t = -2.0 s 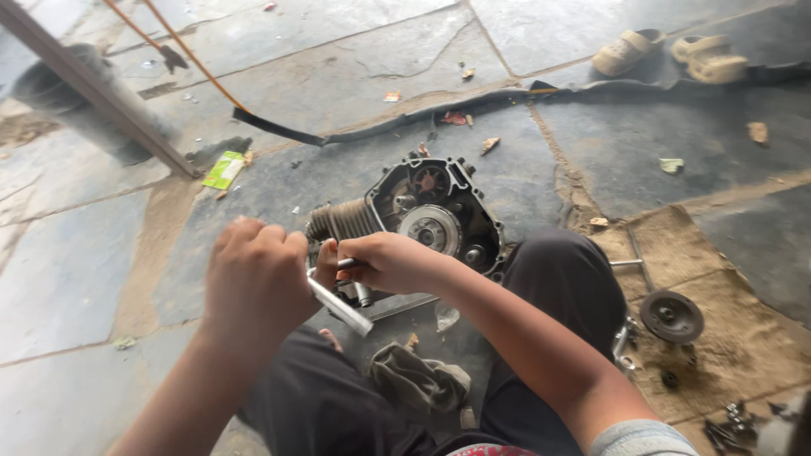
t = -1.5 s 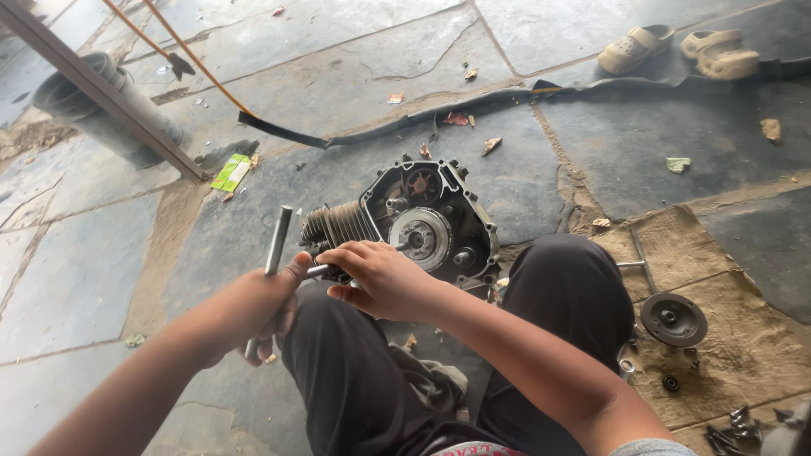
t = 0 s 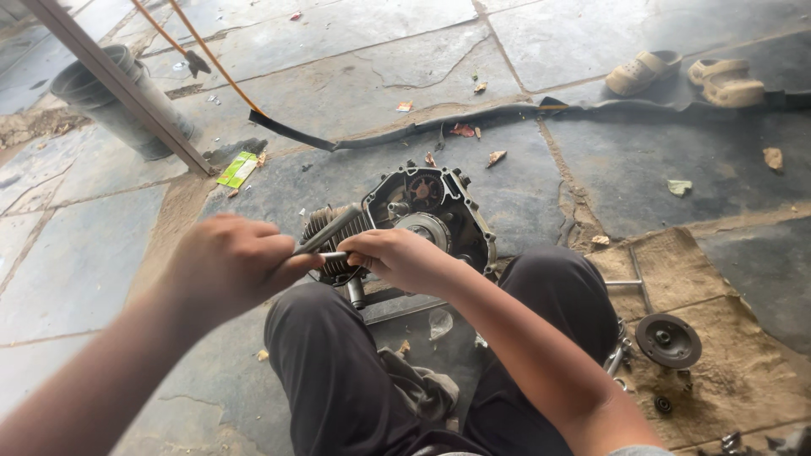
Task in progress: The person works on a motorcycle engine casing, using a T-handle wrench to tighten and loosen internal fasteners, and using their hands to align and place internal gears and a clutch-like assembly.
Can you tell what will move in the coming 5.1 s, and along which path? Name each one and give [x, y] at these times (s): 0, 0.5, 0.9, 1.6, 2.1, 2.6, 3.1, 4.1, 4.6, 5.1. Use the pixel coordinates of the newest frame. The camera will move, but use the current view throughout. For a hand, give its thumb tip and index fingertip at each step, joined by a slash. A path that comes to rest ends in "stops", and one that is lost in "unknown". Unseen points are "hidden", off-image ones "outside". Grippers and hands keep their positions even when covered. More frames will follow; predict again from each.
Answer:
steel T-handle wrench: [317, 251] [314, 246] [319, 245] [308, 233] [327, 251] [339, 257] [333, 312] [334, 287] [336, 278] [296, 343]
left hand: [316, 269]/[272, 275] [306, 219]/[300, 274] [296, 255]/[280, 237] [300, 248]/[264, 264] [305, 249]/[349, 288] [323, 288]/[341, 254] [329, 312]/[321, 293] [379, 349]/[311, 316] [498, 289]/[479, 248] [297, 403]/[286, 314]
right hand: [354, 265]/[339, 251] [354, 249]/[347, 242] [354, 256]/[341, 241] [354, 251]/[340, 236] [362, 264]/[356, 244] [374, 259]/[364, 250] [364, 306]/[351, 303] [376, 271]/[366, 264] [372, 276]/[363, 269] [348, 301]/[350, 297]

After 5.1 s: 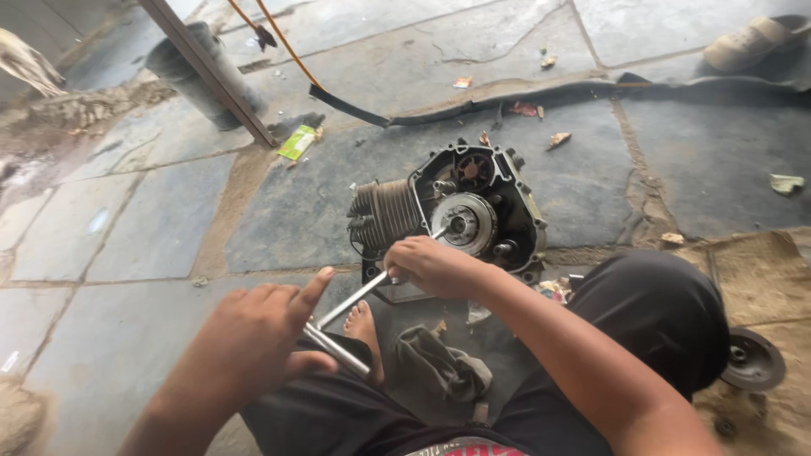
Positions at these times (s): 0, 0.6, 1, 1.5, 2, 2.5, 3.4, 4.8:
steel T-handle wrench: [340, 310] [414, 300] [319, 236] [398, 238] [452, 219] [411, 192] [369, 234] [386, 231]
left hand: [336, 365]/[332, 281] [418, 323]/[433, 357] [294, 230]/[339, 259] [414, 235]/[375, 243] [434, 262]/[442, 229] [401, 217]/[382, 187] [378, 283]/[340, 222] [363, 265]/[351, 229]
right hand: [391, 276]/[394, 272] [406, 266]/[409, 266] [349, 297]/[346, 233] [409, 242]/[406, 221] [443, 171]/[428, 180] [394, 227]/[401, 220] [344, 263]/[361, 225] [388, 221]/[389, 201]

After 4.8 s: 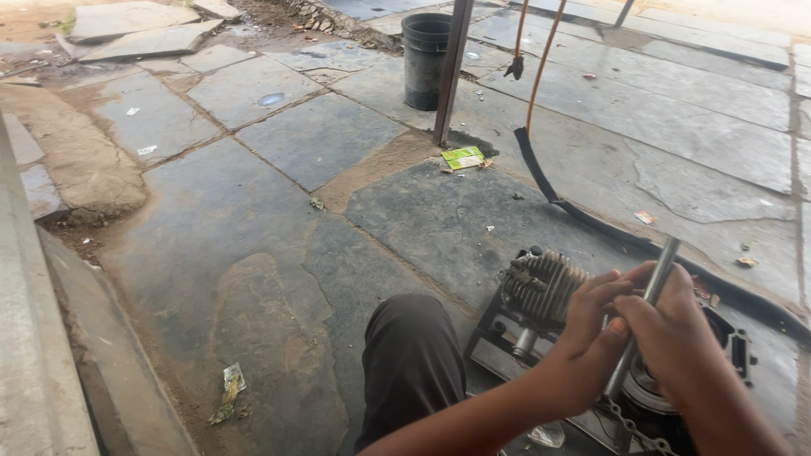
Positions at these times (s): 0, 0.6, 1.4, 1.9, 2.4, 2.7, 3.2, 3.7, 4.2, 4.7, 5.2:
steel T-handle wrench: [644, 310] [641, 358] [661, 353] [648, 354] [710, 329] [660, 335] [690, 353] [664, 311] [672, 379] [716, 375] [687, 331]
left hand: [628, 332]/[631, 289] [636, 372]/[622, 345] [659, 360]/[660, 342] [645, 358]/[640, 354] [643, 351]/[642, 352] [629, 350]/[629, 338] [656, 365]/[650, 357] [658, 348]/[664, 340] [659, 368]/[689, 348] [700, 392]/[702, 360] [671, 364]/[671, 354]
right hand: [630, 296]/[637, 277] [615, 351]/[598, 326] [668, 354]/[637, 334] [607, 288]/[630, 314] [638, 339]/[606, 294] [575, 373]/[557, 368] [669, 312]/[680, 313] [666, 323]/[675, 301] [627, 324]/[648, 305] [598, 303]/[626, 289] [701, 300]/[670, 321]

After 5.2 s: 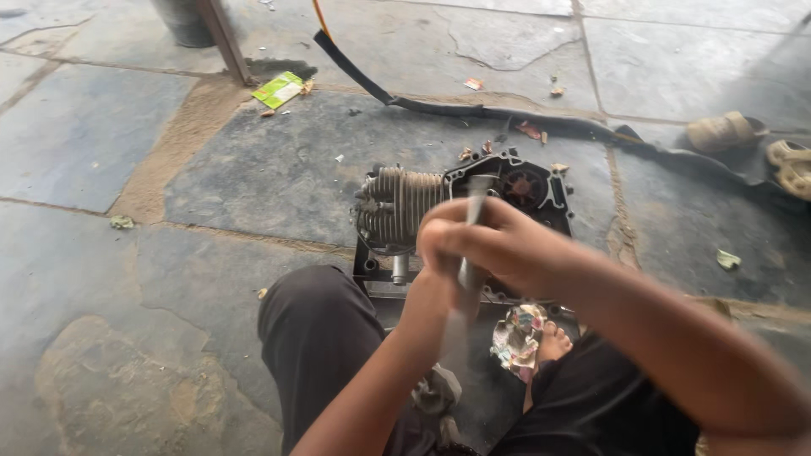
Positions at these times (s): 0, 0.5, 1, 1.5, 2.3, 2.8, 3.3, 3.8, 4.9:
steel T-handle wrench: [471, 247] [503, 267] [445, 298] [483, 270] [469, 269] [464, 268] [444, 306] [486, 250] [432, 272]
left hand: [484, 272]/[482, 261] [491, 279]/[489, 251] [485, 275]/[488, 249] [501, 282]/[501, 259] [476, 266]/[488, 259] [499, 269]/[498, 262] [480, 264]/[465, 250] [468, 262]/[467, 258] [477, 248]/[471, 243]
right hand: [446, 234]/[439, 260] [485, 298]/[480, 268] [510, 258]/[462, 247] [472, 286]/[468, 273] [440, 299]/[442, 291] [429, 323]/[420, 310] [465, 289]/[429, 286] [494, 215]/[468, 248] [431, 245]/[439, 233]

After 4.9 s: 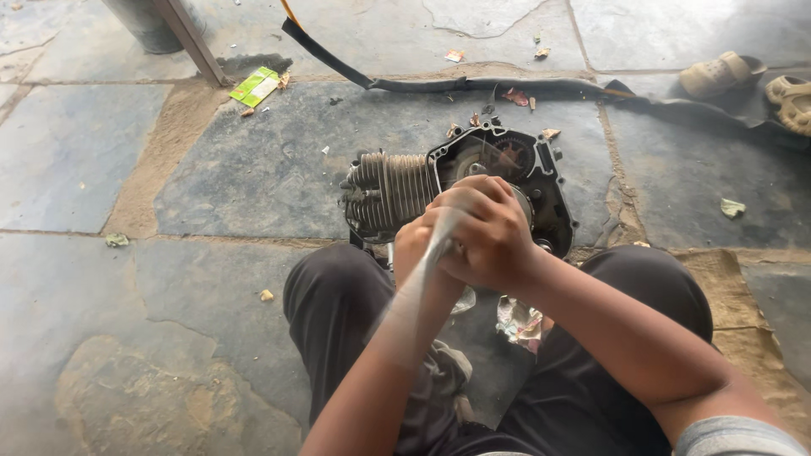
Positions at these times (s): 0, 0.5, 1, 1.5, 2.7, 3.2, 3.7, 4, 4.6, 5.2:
steel T-handle wrench: [431, 260] [390, 196] [396, 242] [371, 242] [405, 198] [748, 262] [629, 375] [615, 372] hidden hidden
left hand: [476, 232]/[469, 227] [457, 219]/[448, 201] [472, 221]/[453, 204] [477, 211]/[457, 182] [442, 252]/[397, 207] [465, 240]/[466, 225] [459, 222]/[451, 210] [446, 213]/[439, 208] [470, 220]/[460, 211] [469, 218]/[460, 209]
right hand: [426, 232]/[434, 220] [421, 207]/[434, 193] [442, 233]/[444, 196] [415, 276]/[416, 242] [453, 226]/[447, 215] [755, 236]/[756, 244] [620, 417]/[624, 418] [621, 441]/[631, 439] [516, 199]/[530, 195] [479, 209]/[477, 205]

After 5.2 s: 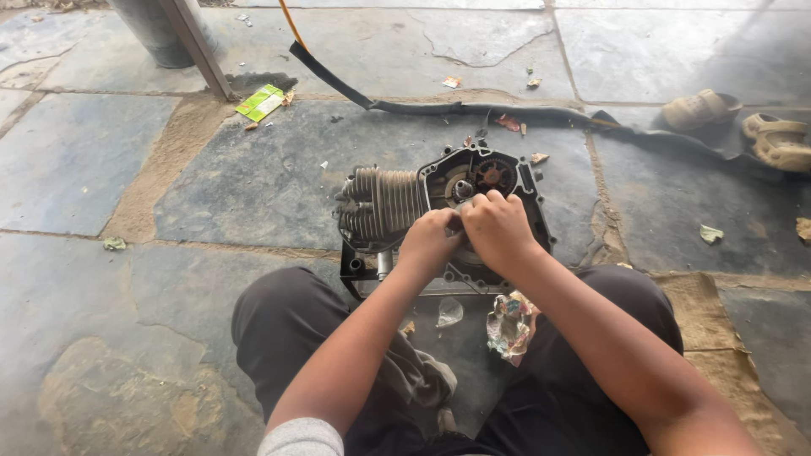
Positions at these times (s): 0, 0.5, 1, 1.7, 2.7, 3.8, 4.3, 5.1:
left hand: [465, 233]/[457, 224] [468, 236]/[457, 230] [470, 248]/[452, 235] [466, 238]/[455, 229] [475, 251]/[456, 234] [462, 238]/[456, 230] stops

